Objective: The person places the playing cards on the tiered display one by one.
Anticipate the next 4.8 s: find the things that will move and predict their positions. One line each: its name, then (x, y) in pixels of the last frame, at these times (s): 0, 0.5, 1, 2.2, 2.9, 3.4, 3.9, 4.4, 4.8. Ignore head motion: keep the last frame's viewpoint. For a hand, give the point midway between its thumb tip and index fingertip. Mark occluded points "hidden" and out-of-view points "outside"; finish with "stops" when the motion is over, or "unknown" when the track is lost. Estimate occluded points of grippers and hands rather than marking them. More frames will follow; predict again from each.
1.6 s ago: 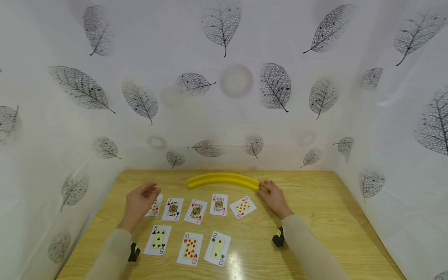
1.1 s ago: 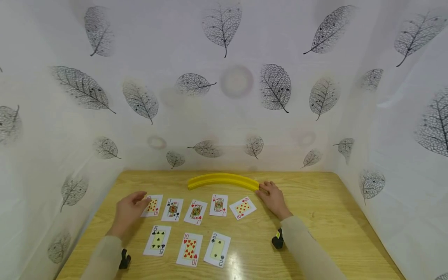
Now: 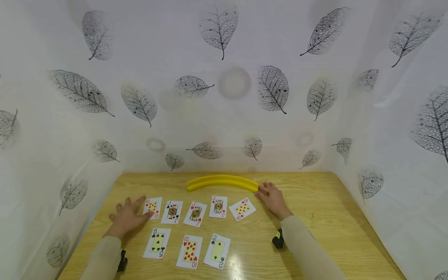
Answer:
ten of diamonds playing card: (152, 207) (153, 208) (152, 207) (152, 208) (157, 197) (171, 187) (192, 182) (205, 178) (219, 174)
left hand: (148, 204) (148, 204) (148, 205) (144, 201) (149, 194) (163, 184) (183, 178) (198, 174) (213, 170)

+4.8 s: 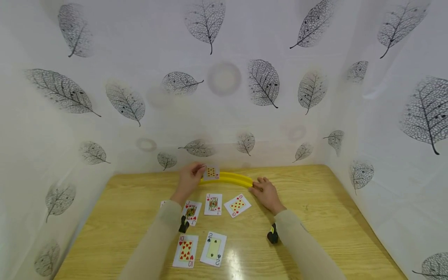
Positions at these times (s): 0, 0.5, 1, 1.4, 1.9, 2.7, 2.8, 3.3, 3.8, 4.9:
ten of diamonds playing card: (211, 172) (222, 170) (235, 171) (240, 171) (242, 171) stops
left hand: (206, 167) (218, 165) (232, 167) (236, 167) (238, 166) (240, 166) (240, 165) (240, 166) (240, 167) (233, 171)

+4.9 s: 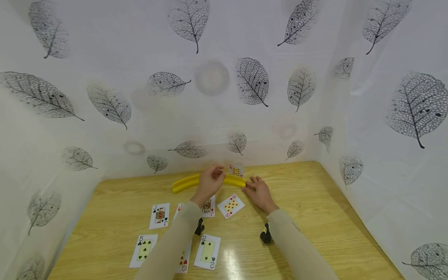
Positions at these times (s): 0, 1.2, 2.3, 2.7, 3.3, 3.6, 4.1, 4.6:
left hand: (225, 171) (175, 190) (151, 215) (152, 215) (153, 215) (153, 215) (153, 216) (150, 210)

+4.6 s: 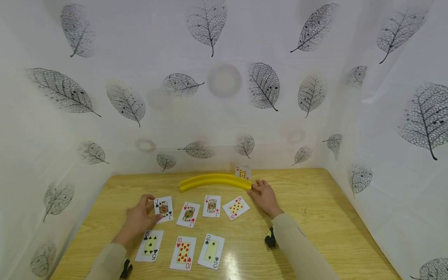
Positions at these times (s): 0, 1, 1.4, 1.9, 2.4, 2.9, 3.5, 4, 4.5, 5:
jack of clubs playing card: (163, 209) (170, 203) (174, 198) (186, 192) (198, 190) (205, 188) (215, 182) (223, 180) (228, 179) (232, 179)
left hand: (158, 207) (162, 203) (167, 199) (180, 193) (191, 189) (199, 188) (209, 182) (217, 179) (222, 178) (227, 178)

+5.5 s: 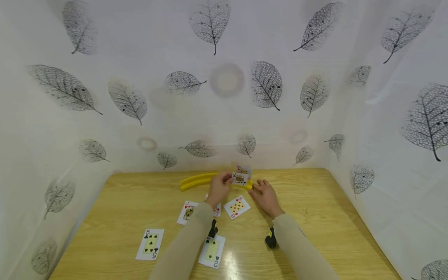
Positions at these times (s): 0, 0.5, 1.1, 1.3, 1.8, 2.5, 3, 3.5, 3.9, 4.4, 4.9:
left hand: (234, 177) (236, 177) (238, 177) (238, 178) (237, 179) (236, 177) (234, 176) (225, 180) (212, 186) (194, 203) (187, 209)

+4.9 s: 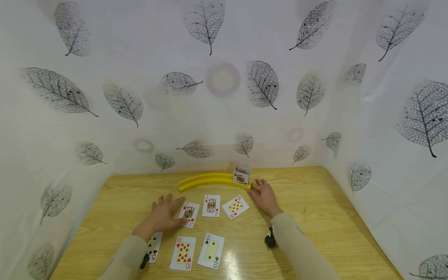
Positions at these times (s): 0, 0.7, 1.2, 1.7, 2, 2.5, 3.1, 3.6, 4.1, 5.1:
jack of hearts playing card: (188, 214) (188, 214) (188, 214) (187, 216) (187, 218) (190, 211) (193, 205) (198, 199) (204, 190) (213, 178)
left hand: (185, 210) (185, 213) (185, 213) (183, 214) (181, 212) (184, 206) (190, 203) (195, 196) (198, 188) (207, 176)

